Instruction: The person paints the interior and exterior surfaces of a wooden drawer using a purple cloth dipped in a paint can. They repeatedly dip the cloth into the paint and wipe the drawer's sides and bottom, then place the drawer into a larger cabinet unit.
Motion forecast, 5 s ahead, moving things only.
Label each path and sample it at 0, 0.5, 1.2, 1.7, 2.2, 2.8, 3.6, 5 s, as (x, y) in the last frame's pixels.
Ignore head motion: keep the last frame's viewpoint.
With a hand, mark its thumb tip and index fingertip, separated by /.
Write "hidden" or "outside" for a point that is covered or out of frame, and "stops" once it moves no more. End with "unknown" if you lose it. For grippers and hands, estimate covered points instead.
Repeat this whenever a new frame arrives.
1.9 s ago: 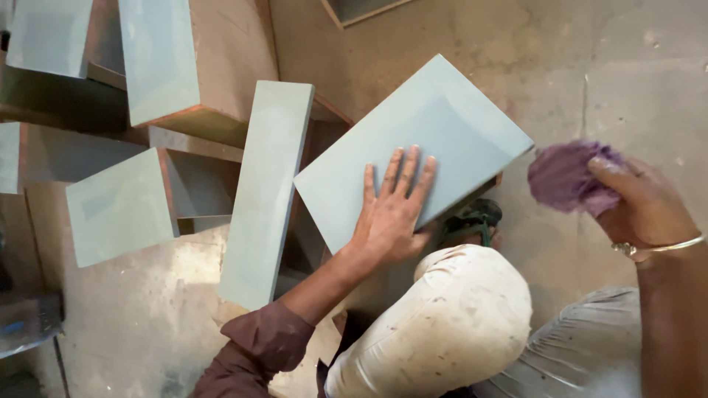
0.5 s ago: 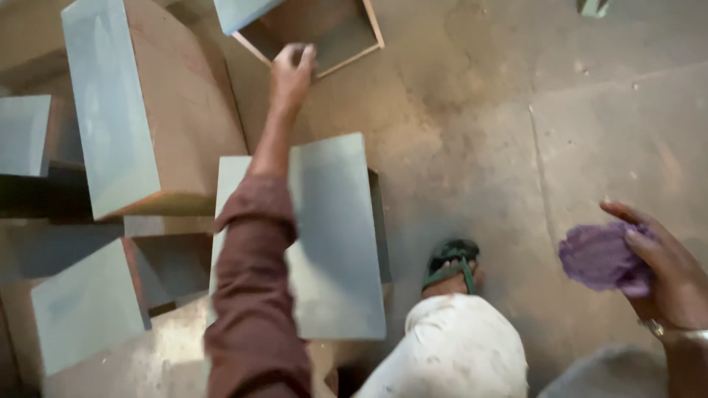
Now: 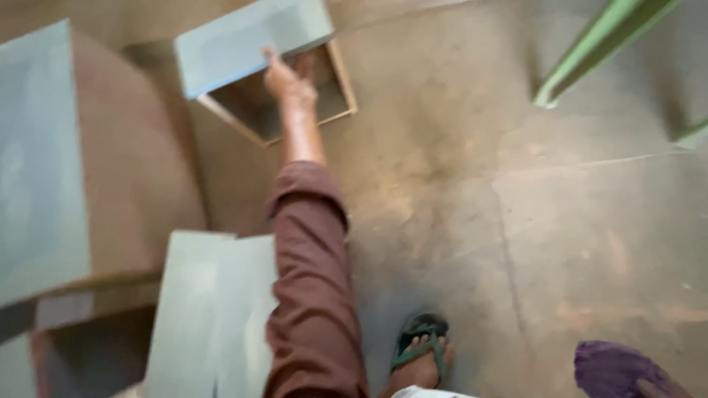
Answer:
purple cloth: (614, 370) (602, 337) outside outside outside outside outside outside
small blue-fronted wooden drawer: (263, 61) (313, 82) (679, 260) outside (701, 333) (707, 334) (683, 343) (678, 301)
left hand: (262, 45)/(281, 46) (340, 73)/(350, 71) outside outside outside outside outside outside
right hand: (615, 352)/(607, 334) (623, 349)/(610, 334) outside outside outside outside outside outside

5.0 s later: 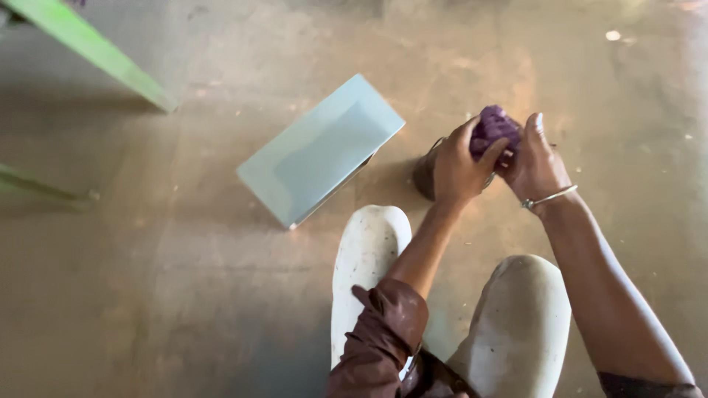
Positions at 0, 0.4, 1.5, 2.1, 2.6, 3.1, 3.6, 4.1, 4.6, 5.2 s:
purple cloth: (494, 133) (512, 110) (547, 102) (490, 174) (513, 154) (516, 165) (492, 172) (510, 159) (500, 162) (490, 168)
left hand: (498, 140)/(478, 120) (491, 111)/(488, 112) (555, 107)/(537, 76) (477, 183)/(467, 168) (490, 161)/(482, 163) (491, 161)/(485, 164) (485, 157)/(484, 151) (482, 161)/(466, 151) (480, 147)/(475, 144) (471, 140)/(452, 165)
right hand: (538, 114)/(494, 117) (533, 131)/(538, 114) (548, 86)/(538, 78) (524, 139)/(513, 132) (531, 121)/(517, 117) (563, 94)/(554, 77) (503, 192)/(499, 163) (525, 122)/(512, 113) (534, 156)/(516, 136) (544, 132)/(529, 139)

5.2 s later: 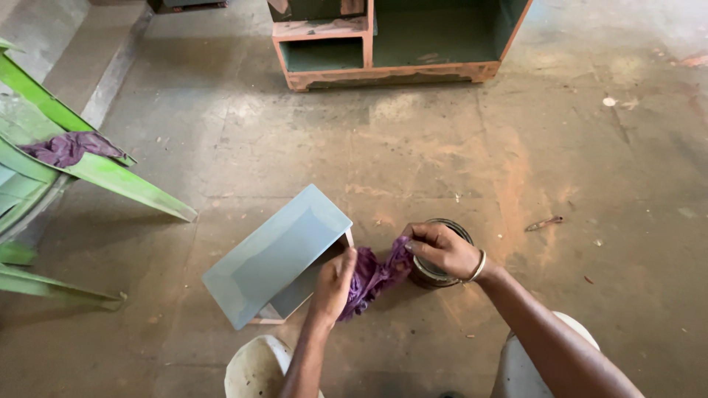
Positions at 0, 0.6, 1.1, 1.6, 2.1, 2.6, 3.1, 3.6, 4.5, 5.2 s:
purple cloth: (371, 276) (395, 267) (371, 283) (384, 281) (386, 273) (386, 269) (385, 270) (393, 259) (379, 230) (360, 254)
left hand: (355, 250)/(349, 271) (364, 265)/(363, 264) (351, 246)/(357, 244) (361, 254)/(360, 238) (366, 257)/(362, 242) (367, 250)/(352, 226) (374, 256)/(371, 257) (382, 274)/(364, 230) (329, 255)/(327, 224) (280, 267)/(310, 241)
right hand: (409, 247)/(401, 251) (403, 242)/(394, 240) (379, 301)/(374, 240) (384, 274)/(381, 259) (387, 268)/(385, 257) (389, 234)/(385, 234) (394, 290)/(385, 236) (389, 281)/(389, 231) (426, 218)/(416, 209) (476, 181)/(464, 182)

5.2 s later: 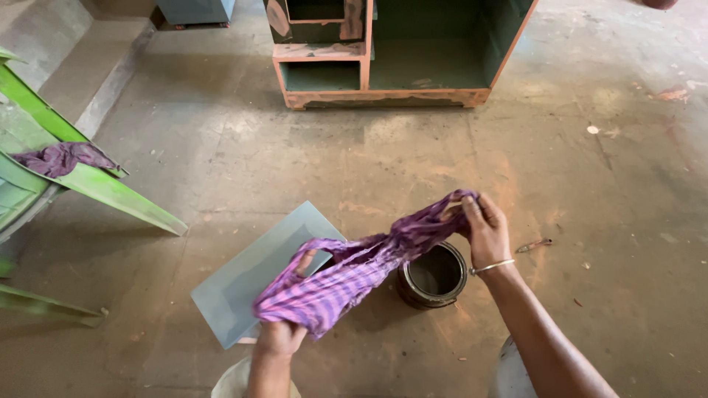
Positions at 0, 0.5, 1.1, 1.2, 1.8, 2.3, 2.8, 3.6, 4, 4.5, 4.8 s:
purple cloth: (354, 271) (375, 307) (331, 343) (338, 331) (359, 295) (345, 301) (352, 292) (381, 279) (361, 274) (348, 286) (361, 293)
left hand: (274, 282)/(305, 257) (314, 327)/(351, 292) (306, 310)/(341, 285) (300, 283)/(321, 277) (328, 295)/(323, 312) (299, 272)/(301, 277) (287, 275)/(296, 278) (338, 291)/(326, 281) (327, 286)/(360, 302) (320, 278)/(322, 275) (349, 299)/(348, 267)
right hand: (468, 202)/(456, 202) (437, 240)/(431, 239) (387, 326)/(377, 321) (401, 290)/(398, 297) (450, 233)/(453, 247) (409, 268)/(392, 298) (406, 287)/(402, 270) (407, 254)/(401, 242) (367, 297)/(356, 269) (400, 270)/(398, 287) (386, 299)/(387, 309)

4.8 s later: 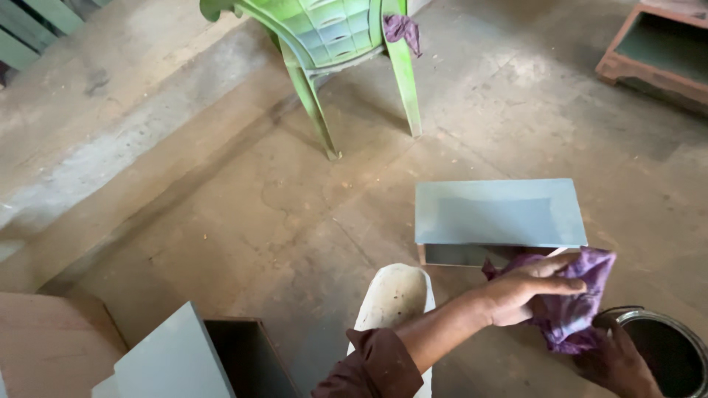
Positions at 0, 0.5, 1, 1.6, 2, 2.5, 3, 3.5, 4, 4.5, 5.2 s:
purple cloth: (570, 296) (590, 328) (574, 306) (576, 310) (582, 310) (606, 303) (577, 297) (595, 290) (597, 286) (624, 271) (625, 288)
left hand: (578, 291)/(590, 262) (577, 294)/(577, 276) (552, 286)/(559, 281) (547, 283)/(539, 259) (562, 296)/(558, 272) (553, 270)/(552, 252) (568, 289)/(567, 284) (567, 287)/(565, 277) (576, 282)/(573, 269) (573, 255)/(581, 260) (602, 281)/(612, 268)
right hand: (584, 323)/(573, 332) (630, 318)/(606, 309) (618, 298)/(588, 292) (615, 305)/(593, 302) (619, 301)/(628, 282) (642, 307)/(657, 279) (613, 300)/(600, 280) (598, 300)/(609, 271) (590, 302)/(605, 277) (644, 272)/(631, 254) (636, 283)/(634, 253)

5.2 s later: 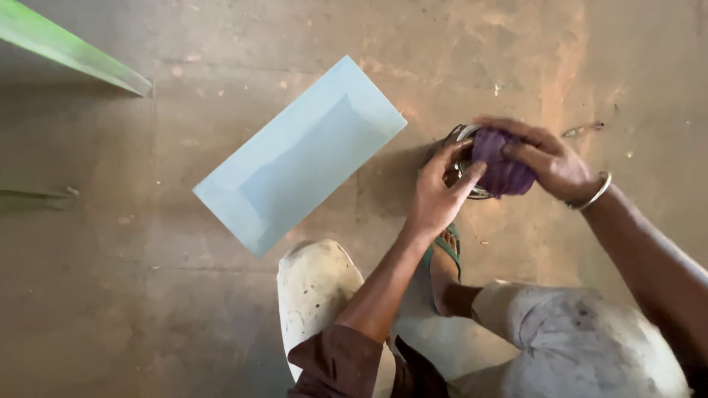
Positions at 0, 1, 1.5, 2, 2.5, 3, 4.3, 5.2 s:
purple cloth: (501, 163) (496, 116) (517, 129) (534, 139) (532, 126) (524, 119) (438, 112) (399, 86)
small blue-fronted wooden drawer: (301, 156) (301, 156) (276, 147) (286, 147) (344, 158) (314, 158) (307, 134) (297, 124)
left hand: (481, 170)/(474, 146) (433, 123)/(414, 113) (308, 122)/(319, 107) (315, 121)/(329, 103) (360, 131)/(375, 117) (334, 126)/(347, 110) (308, 121)/(319, 95) (287, 81)/(296, 68)
right hand: (509, 154)/(485, 123) (510, 111)/(490, 103) (473, 150)/(474, 150) (538, 123)/(528, 131) (534, 127)/(526, 114) (516, 129)/(519, 121) (439, 130)/(440, 92) (395, 103)/(389, 71)

